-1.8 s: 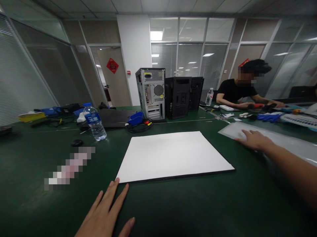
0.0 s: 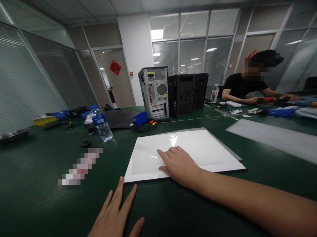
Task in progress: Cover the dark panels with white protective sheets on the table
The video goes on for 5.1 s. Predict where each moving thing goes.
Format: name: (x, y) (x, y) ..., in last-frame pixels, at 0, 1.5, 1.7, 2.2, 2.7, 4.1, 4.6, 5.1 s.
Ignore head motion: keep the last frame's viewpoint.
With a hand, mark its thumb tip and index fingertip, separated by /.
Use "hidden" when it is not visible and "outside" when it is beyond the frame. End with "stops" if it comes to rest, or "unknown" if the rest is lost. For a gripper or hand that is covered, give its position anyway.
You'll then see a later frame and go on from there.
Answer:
matte frosted sheet: (275, 138) (275, 138) (275, 138) (275, 138) hidden (211, 151) (200, 152) (187, 155)
right hand: (160, 169)/(158, 151) (148, 179)/(150, 165) (146, 179)/(149, 166) (172, 158)/(173, 145) unknown

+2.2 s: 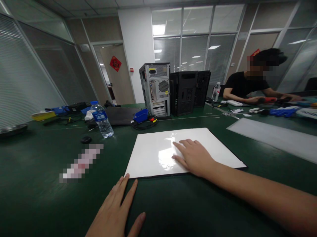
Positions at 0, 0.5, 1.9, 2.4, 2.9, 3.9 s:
matte frosted sheet: (275, 137) hidden (214, 148) (204, 148) (190, 151) (182, 152)

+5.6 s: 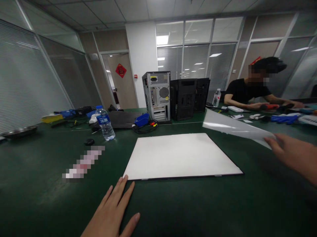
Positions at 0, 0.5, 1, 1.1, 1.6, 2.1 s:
glossy translucent sheet: hidden (196, 152) (182, 154) (180, 154) (180, 155) (177, 154)

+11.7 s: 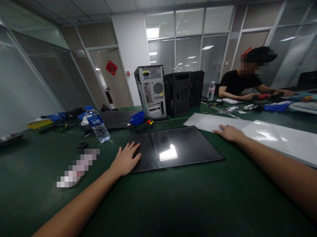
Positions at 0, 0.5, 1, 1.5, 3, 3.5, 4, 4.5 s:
dark flat display panel: (171, 148) (165, 156) (165, 156) hidden hidden hidden hidden hidden
matte frosted sheet: hidden hidden (227, 125) (227, 125) (223, 127) (192, 144) (175, 147) (173, 147)
glossy translucent sheet: (223, 125) (237, 128) (196, 139) (176, 147) (173, 147) hidden hidden hidden
right hand: (214, 130)/(220, 127) (233, 128)/(240, 132) (197, 147)/(195, 138) (204, 143)/(200, 140) (222, 127)/(222, 123) (201, 151)/(195, 144) (206, 147)/(201, 144) (209, 143)/(205, 141)

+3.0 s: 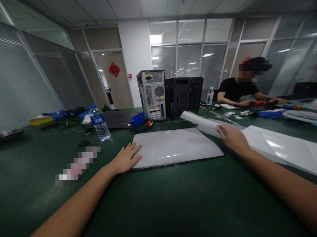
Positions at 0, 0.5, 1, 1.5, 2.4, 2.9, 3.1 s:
matte frosted sheet: (218, 129) (189, 143) (173, 146) (171, 147) (170, 146) stops
left hand: (142, 155)/(141, 145) (143, 153)/(140, 145) (141, 151)/(140, 146) (136, 154)/(139, 145) (137, 151)/(138, 147) stops
right hand: (218, 130)/(218, 127) (197, 151)/(192, 145) (202, 147)/(197, 145) (205, 144)/(202, 143) (206, 139)/(205, 138) (207, 140)/(203, 138) (216, 138)/(218, 131)

